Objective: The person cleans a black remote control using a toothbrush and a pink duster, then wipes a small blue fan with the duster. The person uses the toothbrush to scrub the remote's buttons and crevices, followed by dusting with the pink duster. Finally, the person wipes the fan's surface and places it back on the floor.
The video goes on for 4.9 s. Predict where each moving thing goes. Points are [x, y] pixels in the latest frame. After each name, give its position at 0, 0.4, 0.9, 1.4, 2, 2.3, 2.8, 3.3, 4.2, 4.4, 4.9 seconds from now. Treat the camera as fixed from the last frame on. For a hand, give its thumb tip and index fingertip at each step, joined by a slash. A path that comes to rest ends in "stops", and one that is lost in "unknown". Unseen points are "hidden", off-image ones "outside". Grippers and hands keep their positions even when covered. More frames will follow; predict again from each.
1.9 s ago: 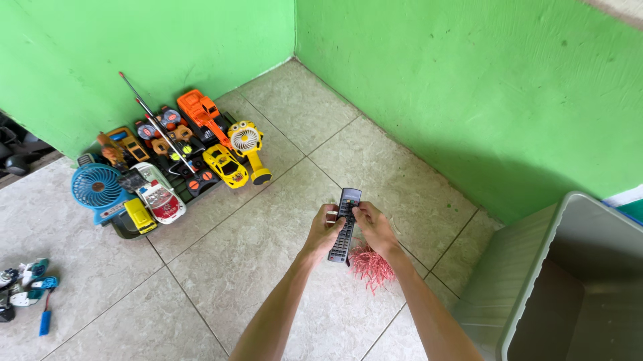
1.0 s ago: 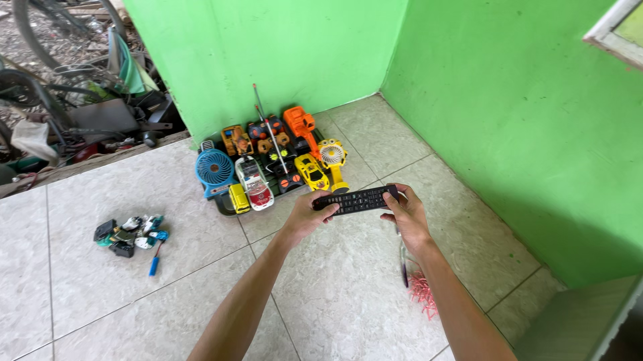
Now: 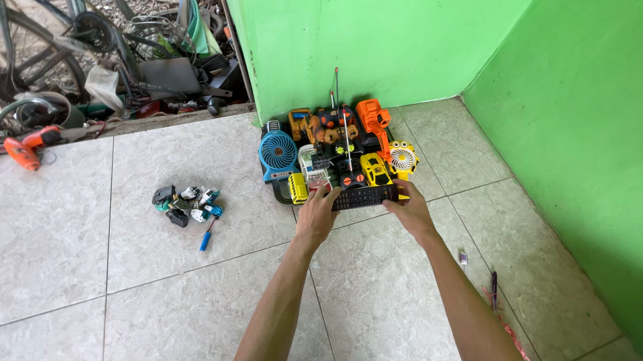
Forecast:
black remote control: [362, 198] [361, 200] [354, 210] [352, 206] [355, 195] [357, 193] [356, 195] [353, 197] stops
left hand: [338, 215]/[337, 188] [339, 216]/[338, 194] [325, 222]/[330, 206] [330, 226]/[339, 210] [336, 231]/[340, 208] [340, 224]/[344, 206] [360, 212]/[368, 190] [359, 216]/[369, 195] [379, 210]/[392, 187] [378, 210]/[390, 190] [370, 208]/[381, 180]
right hand: [385, 203]/[393, 182] [379, 207]/[382, 185] [371, 216]/[372, 199] [366, 216]/[368, 199] [367, 221]/[367, 199] [371, 214]/[370, 196] [388, 196]/[394, 172] [380, 196]/[391, 175] [405, 191]/[411, 181] [404, 190]/[410, 179] [406, 177]/[412, 163]

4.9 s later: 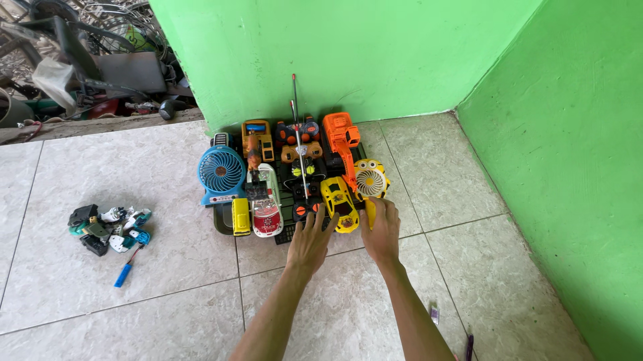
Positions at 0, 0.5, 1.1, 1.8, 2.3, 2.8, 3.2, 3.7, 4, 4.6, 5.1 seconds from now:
small blue fan: [221, 174] [221, 174] [221, 174] [220, 173] [220, 174] [199, 176] [195, 199] [225, 234] [254, 244] [309, 261] [355, 284]
left hand: [321, 245]/[335, 212] [265, 236]/[274, 211] [190, 230]/[193, 216] [214, 198]/[197, 174] [215, 200]/[200, 180] [197, 205]/[186, 185] [169, 231]/[173, 203] [204, 260]/[216, 237] [233, 269]/[245, 245] [288, 284]/[302, 252] [337, 306]/[347, 279]
right hand: [363, 213]/[372, 196] [298, 217]/[300, 199] [217, 225]/[213, 205] [215, 205]/[222, 172] [222, 209]/[222, 179] [196, 207]/[196, 173] [186, 213]/[212, 182] [216, 254]/[246, 218] [241, 268]/[283, 233] [298, 285]/[343, 252] [345, 314]/[389, 282]

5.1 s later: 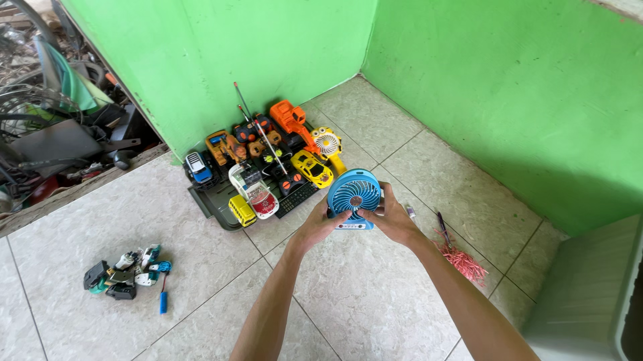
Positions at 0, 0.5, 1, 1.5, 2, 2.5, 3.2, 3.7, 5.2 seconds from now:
small blue fan: [355, 199] [406, 210] [415, 216] [415, 221] [422, 215] [430, 229] [423, 220] [414, 225] [397, 217]
purple and clear toothbrush: [414, 223] [414, 223] [414, 223] [427, 241] [433, 217] [438, 220] [434, 221] [425, 220] [413, 225]
left hand: [350, 213]/[348, 198] [396, 223]/[391, 206] [406, 229]/[394, 216] [406, 230]/[393, 225] [414, 218]/[393, 212] [421, 233]/[398, 218] [410, 222]/[391, 208] [402, 228]/[381, 210] [386, 217]/[362, 208]
right hand: [358, 213]/[375, 185] [408, 222]/[421, 193] [429, 233]/[429, 224] [423, 239]/[426, 231] [438, 227]/[436, 220] [447, 228]/[441, 219] [440, 228]/[437, 222] [428, 227]/[426, 223] [416, 235]/[413, 230]

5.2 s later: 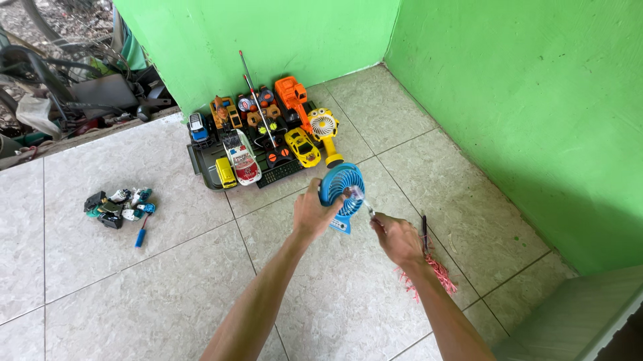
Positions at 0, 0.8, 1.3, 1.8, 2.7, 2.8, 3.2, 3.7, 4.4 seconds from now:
small blue fan: [342, 195] [344, 189] [346, 190] [339, 206] [329, 213] [329, 211] [305, 225] stops
purple and clear toothbrush: [371, 212] [365, 218] [370, 215] [373, 224] [361, 216] [357, 211] [351, 212] [343, 214] [343, 214]
left hand: [342, 197]/[324, 184] [348, 195]/[327, 189] [347, 195]/[329, 189] [337, 213]/[323, 207] [322, 221]/[307, 212] [317, 220]/[304, 206] [279, 205]/[271, 182] [258, 203]/[233, 173] [257, 203]/[233, 176]
right hand: [373, 223]/[373, 218] [365, 224]/[363, 222] [369, 223]/[370, 218] [371, 230]/[374, 226] [359, 221]/[364, 211] [351, 214]/[356, 200] [307, 200]/[316, 174] [276, 199]/[290, 166] [271, 199]/[286, 166]

